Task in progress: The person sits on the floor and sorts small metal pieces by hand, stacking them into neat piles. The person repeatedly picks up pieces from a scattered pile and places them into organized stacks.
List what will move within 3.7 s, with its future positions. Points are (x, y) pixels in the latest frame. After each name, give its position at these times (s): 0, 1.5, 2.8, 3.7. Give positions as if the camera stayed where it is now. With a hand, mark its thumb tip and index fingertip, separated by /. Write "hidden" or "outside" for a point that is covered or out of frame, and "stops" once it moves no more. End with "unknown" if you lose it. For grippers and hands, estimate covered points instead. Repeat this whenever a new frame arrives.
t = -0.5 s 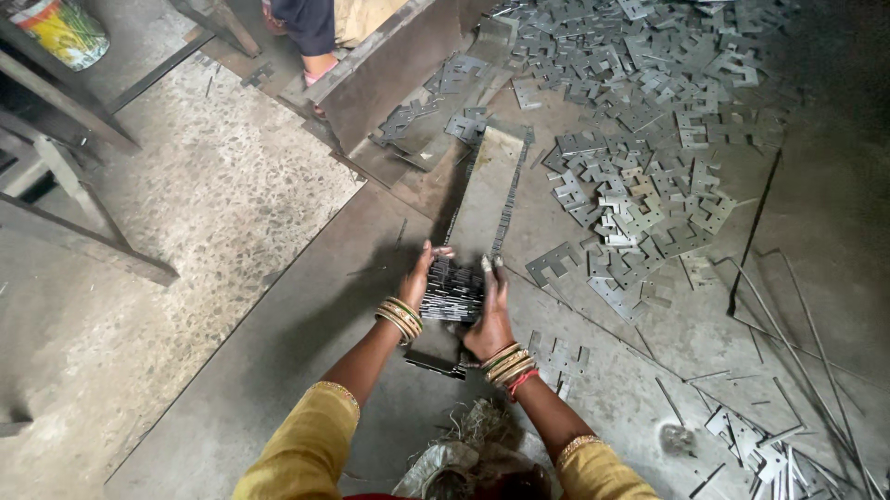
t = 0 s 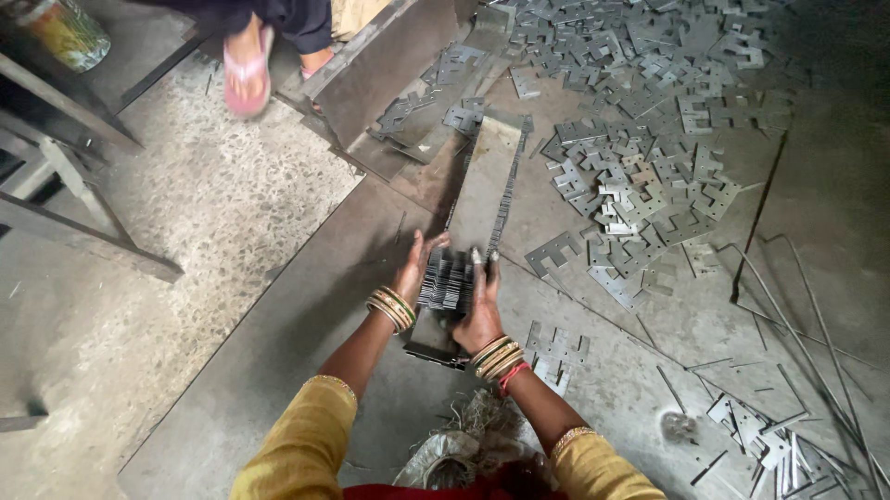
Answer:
thick stack of E-shaped metal plates: (448, 281) (433, 286) (493, 127) (493, 127)
left hand: (414, 233)/(447, 236) (448, 355)/(436, 334) (451, 369)/(443, 325) (525, 380)/(528, 362)
right hand: (443, 318)/(482, 252) (448, 308)/(445, 260) (510, 185)/(520, 137) (567, 348)/(566, 326)

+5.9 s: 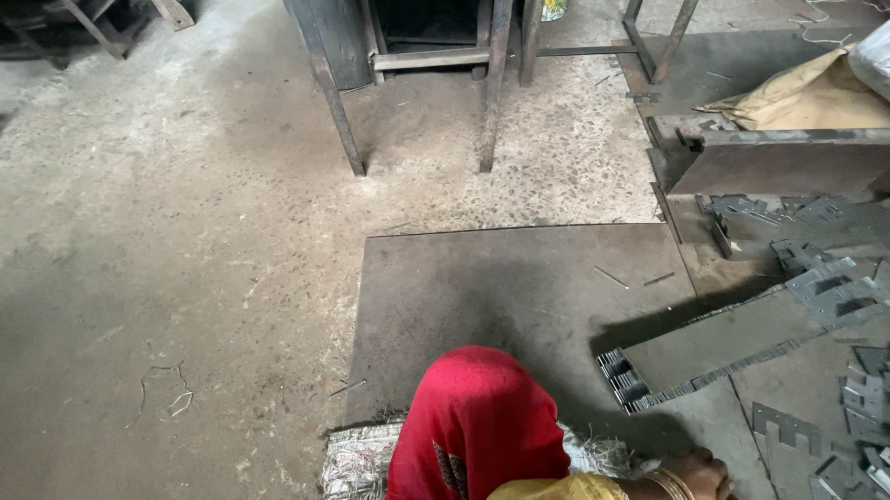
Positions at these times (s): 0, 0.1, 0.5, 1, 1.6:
small bunch of E-shaped metal plates: hidden hidden outside (841, 395) (853, 314)
left hand: outside/(746, 487) outside/(758, 489) (653, 442)/(657, 405) (636, 421)/(655, 399) (662, 415)/(682, 402)

